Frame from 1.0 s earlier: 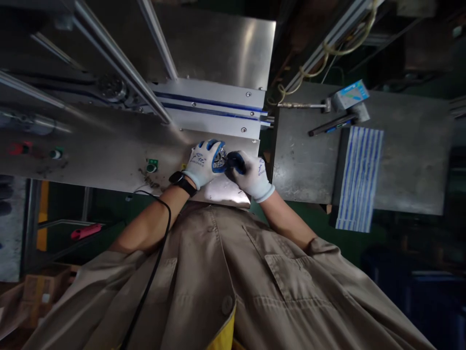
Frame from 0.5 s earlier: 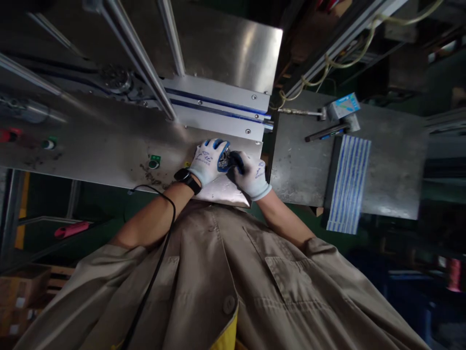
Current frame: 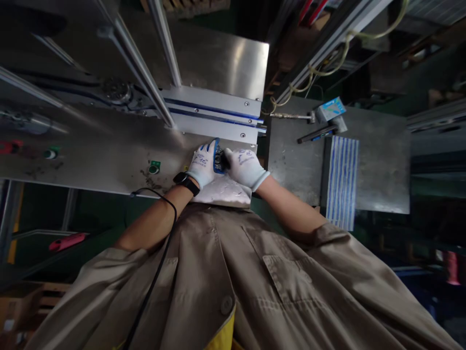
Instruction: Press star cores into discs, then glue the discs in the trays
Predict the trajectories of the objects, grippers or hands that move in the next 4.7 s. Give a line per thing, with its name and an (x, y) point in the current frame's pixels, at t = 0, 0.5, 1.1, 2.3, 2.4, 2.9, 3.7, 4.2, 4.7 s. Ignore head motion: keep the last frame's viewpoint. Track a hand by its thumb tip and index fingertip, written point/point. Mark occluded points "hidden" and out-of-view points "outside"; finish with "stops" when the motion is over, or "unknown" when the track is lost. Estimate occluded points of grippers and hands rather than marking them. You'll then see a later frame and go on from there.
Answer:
left hand: (220, 168)/(217, 140) (223, 174)/(218, 138) (222, 168)/(220, 144) (226, 171)/(222, 145) (226, 172)/(222, 145) (223, 174)/(221, 147) (223, 169)/(220, 145) (222, 173)/(220, 146) (246, 171)/(251, 162)
right hand: (226, 163)/(224, 158) (228, 161)/(231, 158) (262, 162)/(262, 162) (256, 123)/(265, 132) (256, 124)/(269, 133) unknown

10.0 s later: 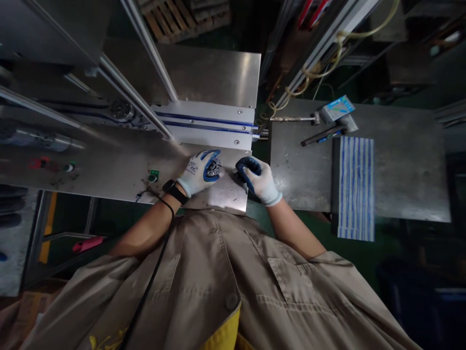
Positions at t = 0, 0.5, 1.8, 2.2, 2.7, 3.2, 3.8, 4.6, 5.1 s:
round metal disc with star core: (213, 166) (216, 167) (214, 167) (215, 167) (201, 172) (115, 184) (104, 185) (110, 185) (109, 186)
left hand: (221, 175)/(219, 151) (220, 175)/(215, 149) (224, 177)/(208, 144) (224, 178)/(208, 144) (211, 180)/(193, 145) (130, 192)/(99, 166) (116, 192)/(97, 166) (114, 191)/(108, 171) (115, 193)/(113, 174)
right hand: (238, 166)/(238, 169) (224, 169)/(221, 165) (222, 167)/(225, 166) (220, 167)/(221, 164) (207, 175)/(204, 167) (108, 174)/(129, 161) (83, 123)/(103, 133) (118, 189)/(122, 184) (117, 180)/(121, 177)

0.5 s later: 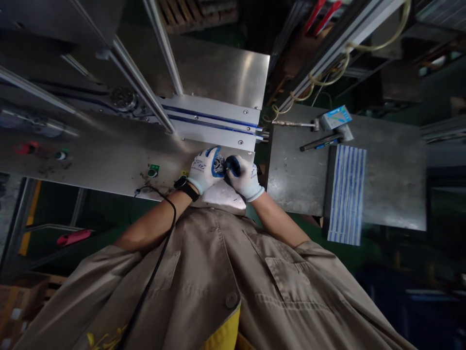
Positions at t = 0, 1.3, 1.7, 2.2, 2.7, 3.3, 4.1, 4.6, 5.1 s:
round metal disc with star core: (219, 165) (217, 165) (218, 165) (206, 170) (114, 177) (99, 177) (106, 177) stops
left hand: (222, 174)/(219, 148) (226, 177)/(212, 142) (226, 178)/(212, 142) (215, 178)/(200, 142) (129, 185)/(98, 156) (112, 184)/(93, 156) (110, 183)/(105, 162) (111, 186)/(110, 166) (113, 184)/(104, 161)
right hand: (228, 168)/(225, 164) (225, 166)/(228, 165) (223, 166)/(224, 163) (214, 173)/(209, 164) (111, 165)/(132, 153) (88, 109)/(107, 121) (115, 182)/(119, 176) (114, 172)/(119, 169) (115, 177)/(119, 173)

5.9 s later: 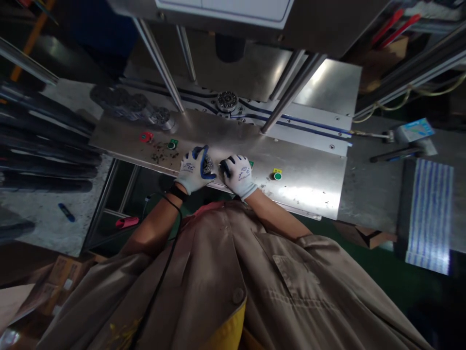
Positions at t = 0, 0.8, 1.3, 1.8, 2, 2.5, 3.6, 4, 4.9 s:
round metal disc with star core: (208, 166) (205, 165) (205, 166) (205, 166) (207, 166) (208, 168) (201, 164) (207, 168) (178, 320)
left hand: (212, 174)/(208, 149) (210, 173)/(204, 151) (211, 173)/(204, 151) (211, 175)/(205, 152) (210, 177)/(208, 154) (211, 175)/(209, 154) (210, 164)/(205, 146) (217, 171)/(208, 153) (195, 297)/(154, 308)
right hand: (221, 168)/(220, 166) (215, 173)/(215, 170) (218, 169)/(218, 167) (216, 172)/(216, 169) (222, 165)/(220, 163) (215, 166)/(217, 164) outside/(342, 48) (226, 160)/(229, 157) (182, 341)/(175, 320)

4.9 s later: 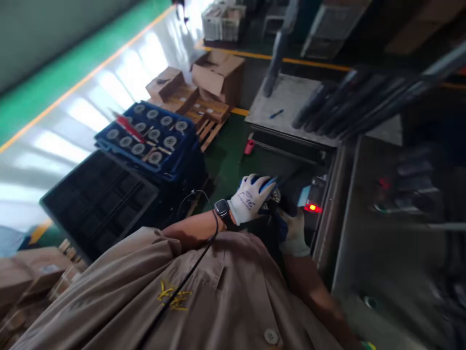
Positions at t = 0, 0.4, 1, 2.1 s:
round metal disc with star core: (272, 197) (187, 182) (137, 197) (141, 189)
left hand: (272, 210)/(276, 180) (182, 170)/(200, 170) (130, 204)/(133, 203) (207, 182)/(198, 163)
right hand: (271, 202)/(271, 195) (195, 200)/(203, 170) (147, 210)/(140, 188) (222, 207)/(229, 190)

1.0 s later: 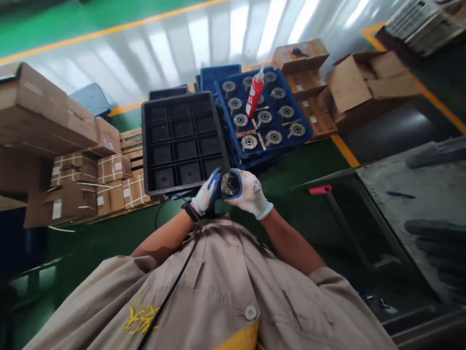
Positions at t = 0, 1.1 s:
round metal disc with star core: (231, 184) (240, 180)
left hand: (213, 176)/(210, 171) (293, 220)/(301, 194)
right hand: (222, 195)/(230, 169) (278, 247)/(297, 237)

